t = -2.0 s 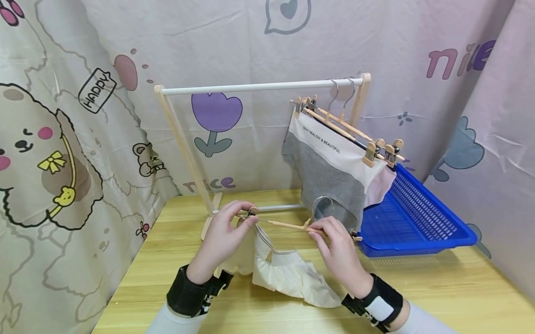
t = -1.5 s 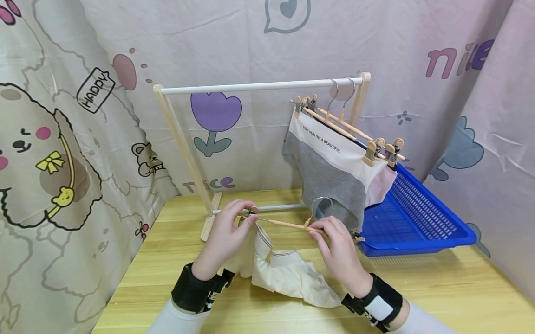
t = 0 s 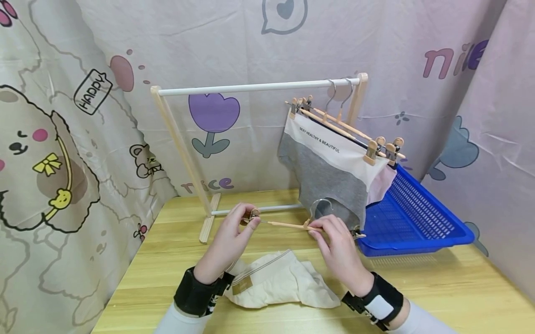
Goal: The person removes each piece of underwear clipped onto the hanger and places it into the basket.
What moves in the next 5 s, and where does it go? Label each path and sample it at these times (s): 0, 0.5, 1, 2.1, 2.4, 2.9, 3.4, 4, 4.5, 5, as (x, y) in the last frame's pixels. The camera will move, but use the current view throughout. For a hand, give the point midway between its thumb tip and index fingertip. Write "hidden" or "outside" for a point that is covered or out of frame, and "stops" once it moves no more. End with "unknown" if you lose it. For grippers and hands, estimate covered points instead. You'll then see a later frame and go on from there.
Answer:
wooden clip hanger: (303, 226) (300, 226) (297, 225) (283, 206) (278, 201) (272, 195) (270, 195) (270, 195) (268, 193) (259, 186)
cream underwear: (282, 281) (282, 281) (282, 281) (282, 281) (282, 281) (282, 281) (247, 285) (245, 286) (246, 287) (249, 287)
left hand: (263, 219) (261, 221) (253, 217) (227, 206) (222, 204) (216, 202) (216, 202) (215, 201) (212, 201) (204, 199)
right hand: (315, 232) (314, 232) (310, 230) (284, 249) (271, 263) (263, 281) (256, 290) (261, 290) (270, 290) (272, 286)

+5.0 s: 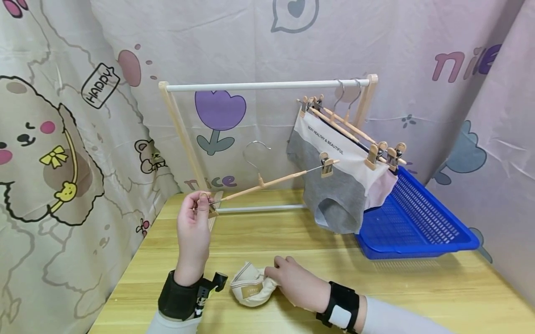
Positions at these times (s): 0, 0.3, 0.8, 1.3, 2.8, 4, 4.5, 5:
wooden clip hanger: (264, 185) (262, 185) (260, 183) (255, 180) (248, 177) (244, 174) stops
cream underwear: (253, 286) (257, 284) (267, 267) (277, 251) (330, 211) (404, 202) (436, 189) (463, 179)
left hand: (209, 196) (207, 196) (206, 195) (201, 195) (195, 194) (191, 192) stops
right hand: (274, 286) (277, 281) (282, 262) (295, 244) (351, 204) (441, 194) unknown

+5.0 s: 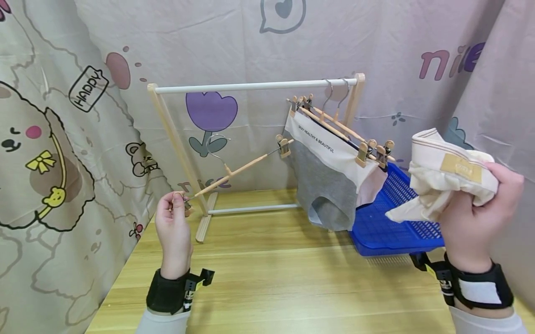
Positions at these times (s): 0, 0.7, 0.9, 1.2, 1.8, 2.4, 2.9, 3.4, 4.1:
wooden clip hanger: (232, 173) (229, 173) (229, 173) (229, 173) (229, 173) (229, 173) (228, 173) (228, 171) (221, 169)
cream underwear: (447, 175) (423, 170) (418, 173) (415, 177) (404, 191) (395, 206) (385, 215) (382, 220) (377, 223)
left hand: (180, 194) (178, 194) (178, 194) (178, 194) (178, 194) (178, 194) (176, 194) (176, 193) (169, 192)
right hand: (486, 170) (459, 161) (449, 164) (444, 168) (425, 182) (408, 199) (399, 210) (397, 217) (391, 222)

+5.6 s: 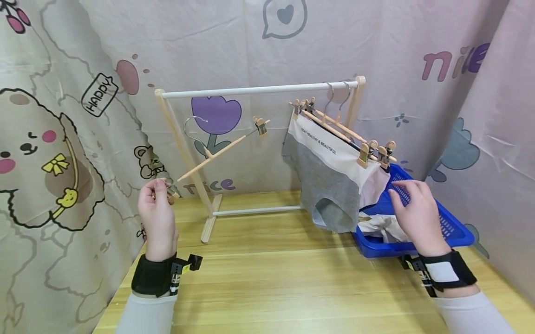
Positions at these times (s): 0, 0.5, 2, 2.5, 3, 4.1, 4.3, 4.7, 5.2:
wooden clip hanger: (211, 159) (211, 150) (202, 134) (200, 127) (201, 124) (194, 124) (192, 124) (188, 130) (187, 131)
left hand: (160, 179) (161, 171) (152, 156) (151, 148) (153, 146) (147, 140) (145, 141) (145, 147) (144, 146)
right hand: (402, 188) (421, 178) (362, 214) (337, 231) (322, 240) (307, 255) stops

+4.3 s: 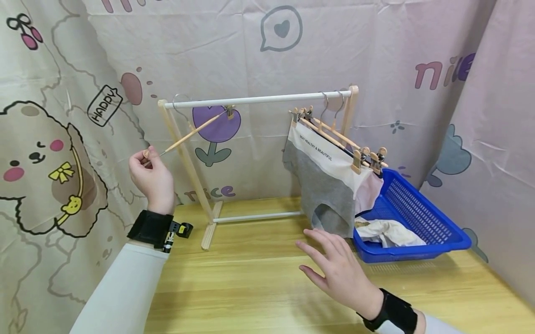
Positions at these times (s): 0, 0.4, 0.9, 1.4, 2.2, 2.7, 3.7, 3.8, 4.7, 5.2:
left hand: (148, 149) (148, 154) (146, 153) (143, 156) (180, 160) (220, 153) (279, 141) (284, 142) (318, 158) (337, 161)
right hand: (303, 259) (303, 260) (302, 258) (302, 257) (306, 250) stops

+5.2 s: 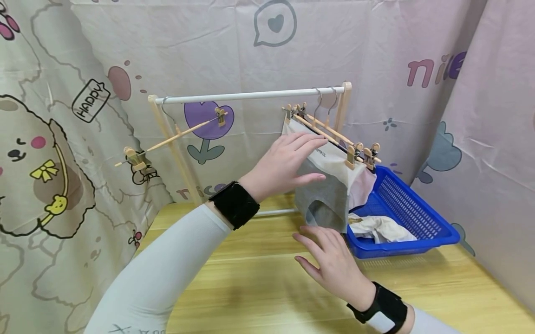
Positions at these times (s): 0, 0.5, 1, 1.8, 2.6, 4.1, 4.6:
clip hanger with grey and white underwear: (323, 170) (323, 170) (323, 170) (328, 178) (314, 179) (304, 174) (300, 174)
left hand: (331, 160) (348, 163) (356, 164) (359, 165) (347, 161) (311, 162) (301, 157)

